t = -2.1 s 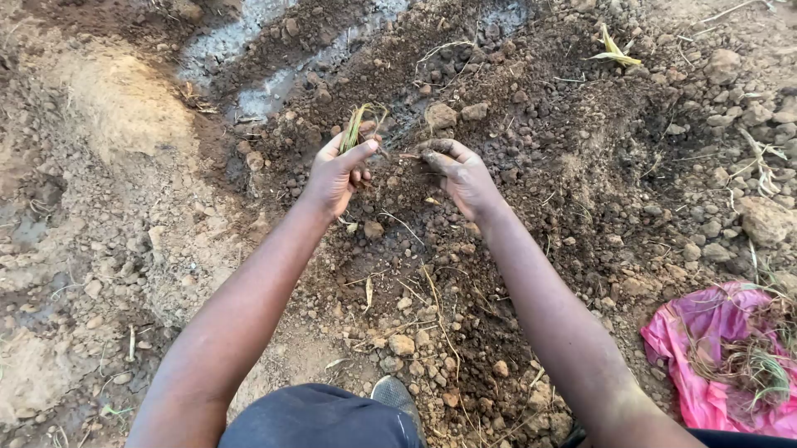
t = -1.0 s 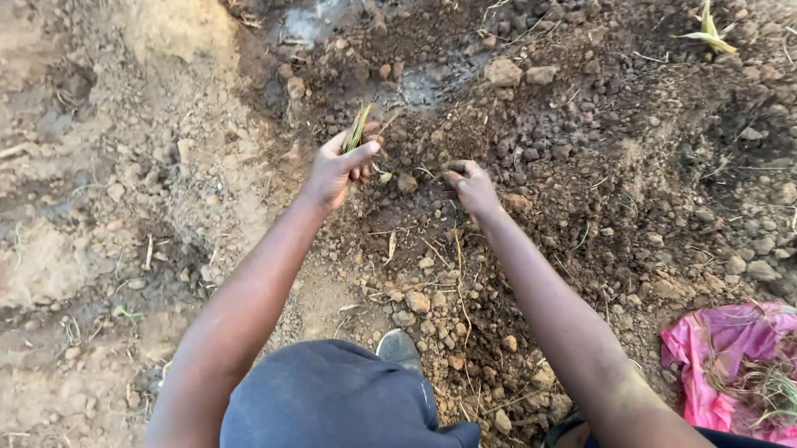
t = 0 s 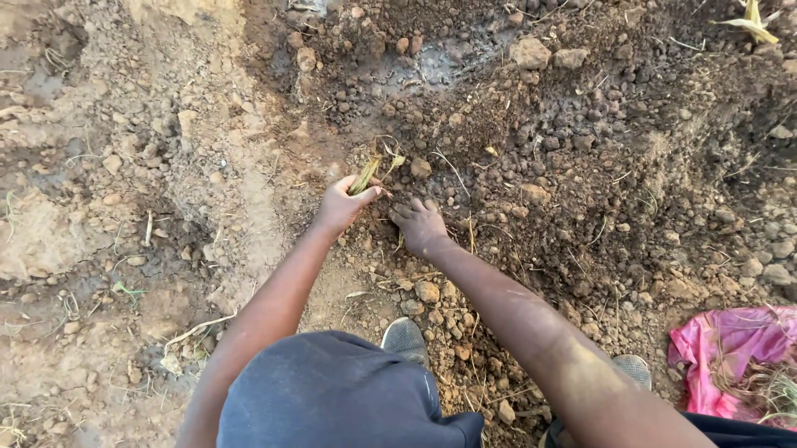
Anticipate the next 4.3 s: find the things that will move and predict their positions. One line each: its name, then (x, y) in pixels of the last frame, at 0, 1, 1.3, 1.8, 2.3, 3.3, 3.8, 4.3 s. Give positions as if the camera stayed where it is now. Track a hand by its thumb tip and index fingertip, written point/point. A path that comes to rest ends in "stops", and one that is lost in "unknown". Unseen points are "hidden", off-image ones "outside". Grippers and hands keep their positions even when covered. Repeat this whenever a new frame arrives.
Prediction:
bunch of green seedlings: (365, 175) (380, 177) (382, 182) (377, 194) (391, 163) (399, 201) (401, 209) (412, 221)
long thin dry stalk: (476, 296) (476, 296) (476, 296) (464, 247) (425, 215) (348, 226) stops
left hand: (378, 190)/(376, 184) (391, 193)/(387, 185) (393, 200)/(389, 193) (390, 212)/(387, 203) (407, 179)/(402, 171) (408, 216)/(406, 210) (413, 222)/(403, 210) (417, 234)/(412, 230)
right hand: (409, 230)/(392, 211) (504, 202)/(493, 195) (499, 219)/(491, 216) (435, 282)/(451, 265) (448, 230)/(451, 207) (423, 249)/(410, 231) (420, 272)/(422, 251) (429, 282)/(431, 251)

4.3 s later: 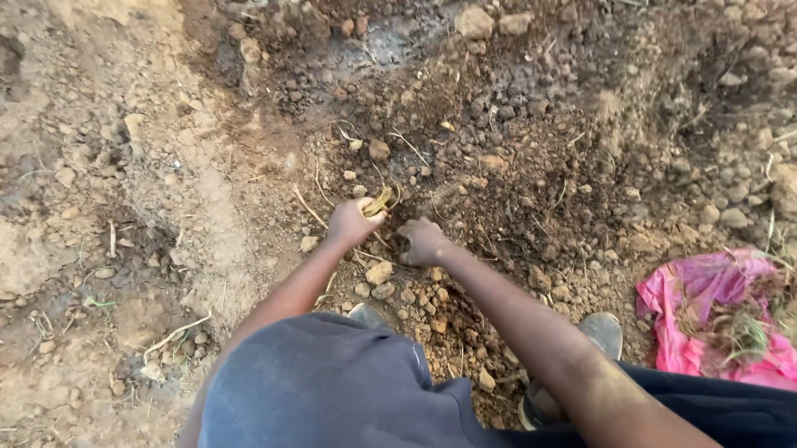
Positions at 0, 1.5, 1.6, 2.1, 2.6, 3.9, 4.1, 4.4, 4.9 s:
bunch of green seedlings: (376, 203) (380, 215) (381, 214) (361, 181) (362, 186) (364, 194) stops
left hand: (383, 215)/(378, 212) (382, 229)/(379, 219) (379, 226)/(380, 218) (381, 188)/(377, 189) (384, 196)/(370, 194) (381, 209)/(368, 197) (384, 210)/(373, 198) stops
right hand: (399, 261)/(399, 231) (399, 224)/(397, 213) (399, 228)/(400, 209) (399, 204)/(408, 188) (396, 195)/(396, 182) (386, 226)/(383, 211) (392, 227)/(389, 218) (385, 228)/(379, 218) (394, 224)/(389, 213)

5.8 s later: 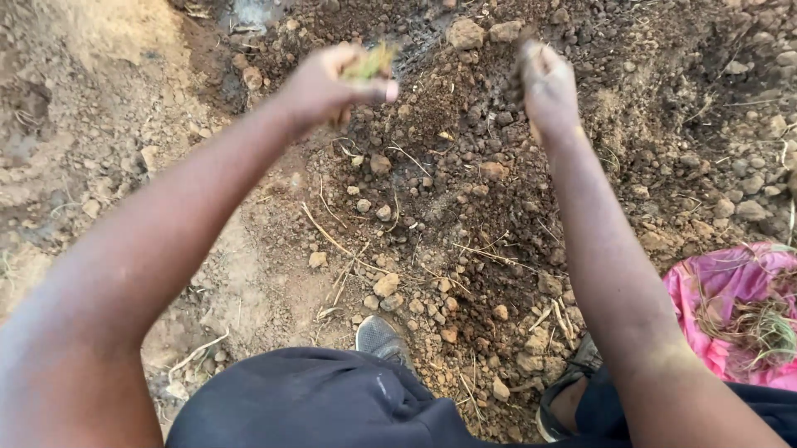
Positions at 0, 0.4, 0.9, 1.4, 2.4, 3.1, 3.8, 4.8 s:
bunch of green seedlings: (369, 65) (432, 52) (390, 47) (389, 25) (417, 25) (425, 23) (424, 21) (371, 42)
left hand: (397, 93)/(386, 83) (432, 14)/(457, 41) (393, 28)/(403, 29) (377, 34)/(395, 1) (407, 53)/(402, 6) (420, 48)/(404, 5) (426, 49)/(413, 6) (390, 50)/(379, 38)
right hand: (520, 48)/(515, 70) (535, 36)/(528, 30) (579, 35)/(549, 32) (426, 64)/(422, 54) (430, 77)/(429, 64) (442, 73)/(446, 68) (445, 58)/(444, 60) (497, 41)/(497, 42)

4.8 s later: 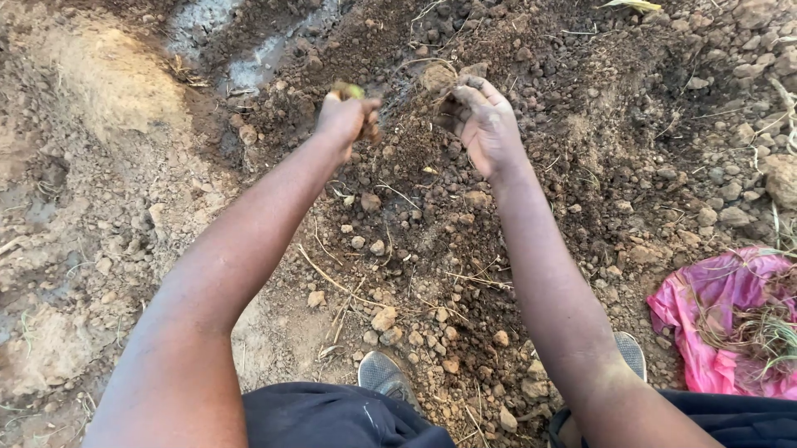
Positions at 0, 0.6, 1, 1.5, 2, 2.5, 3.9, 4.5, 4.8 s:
bunch of green seedlings: (352, 96) (370, 131) (396, 109) (401, 142) (393, 166) (405, 181) (413, 180) stops
single thin seedling: (430, 62) (414, 118) (418, 146) (424, 156) (417, 188) (417, 197) (424, 200) (429, 206) (432, 201)
left hand: (370, 101)/(360, 91) (405, 120)/(404, 105) (412, 147)/(408, 112) (419, 166)/(407, 158) (398, 186)/(391, 183) (407, 196)/(399, 195) (419, 196)/(412, 196) (418, 198)/(408, 194) (421, 192)/(408, 186)
right hand: (460, 88)/(460, 88) (423, 133)/(422, 133) (425, 153)/(428, 150) (435, 160)/(430, 158) (430, 210)/(428, 194) (417, 230)/(426, 201) (428, 220)/(431, 200) (443, 231)/(436, 211) (450, 226)/(440, 212)

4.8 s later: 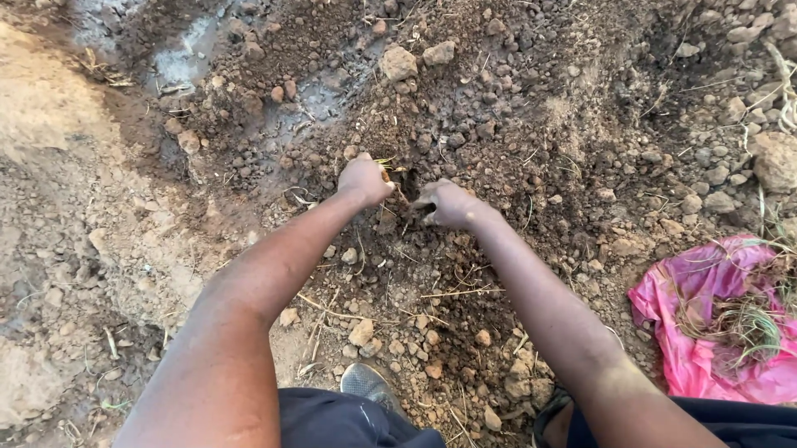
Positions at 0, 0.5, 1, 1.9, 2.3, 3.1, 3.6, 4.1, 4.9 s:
bunch of green seedlings: (384, 171) (383, 167) (381, 167) (392, 172) (390, 171) (358, 169) (323, 135) (316, 140) (321, 144)
left hand: (391, 187)/(377, 180) (391, 187)/(377, 182) (389, 186)/(373, 179) (393, 196)/(382, 188) (390, 195)/(380, 188) (375, 188)/(366, 186) (343, 141)/(330, 165) (335, 143)/(315, 169) (346, 151)/(331, 166)
right hand: (424, 224)/(413, 207) (435, 211)/(431, 201) (448, 180)/(451, 174) (406, 216)/(424, 181) (398, 201)/(396, 189) (408, 185)/(411, 183) (400, 176)/(375, 155) (401, 200)/(371, 185) (394, 200)/(384, 185)

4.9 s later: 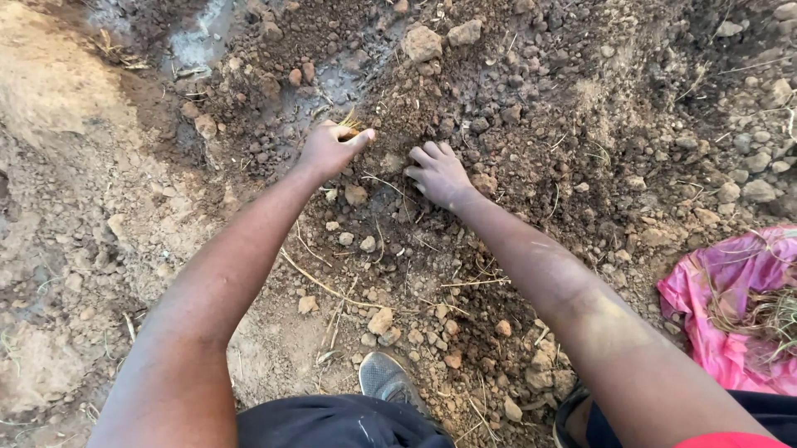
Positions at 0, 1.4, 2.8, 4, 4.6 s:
bunch of green seedlings: (347, 128) (352, 118) (353, 123) (342, 120) (376, 116)
left hand: (374, 135)/(356, 151) (375, 124)/(364, 143) (376, 124)/(376, 139) (363, 105)/(375, 122) (349, 72)/(384, 78)
right hand: (419, 188)/(409, 172) (424, 178)/(425, 177) (419, 186)/(409, 175) (435, 143)/(438, 136) (515, 69)/(502, 64)

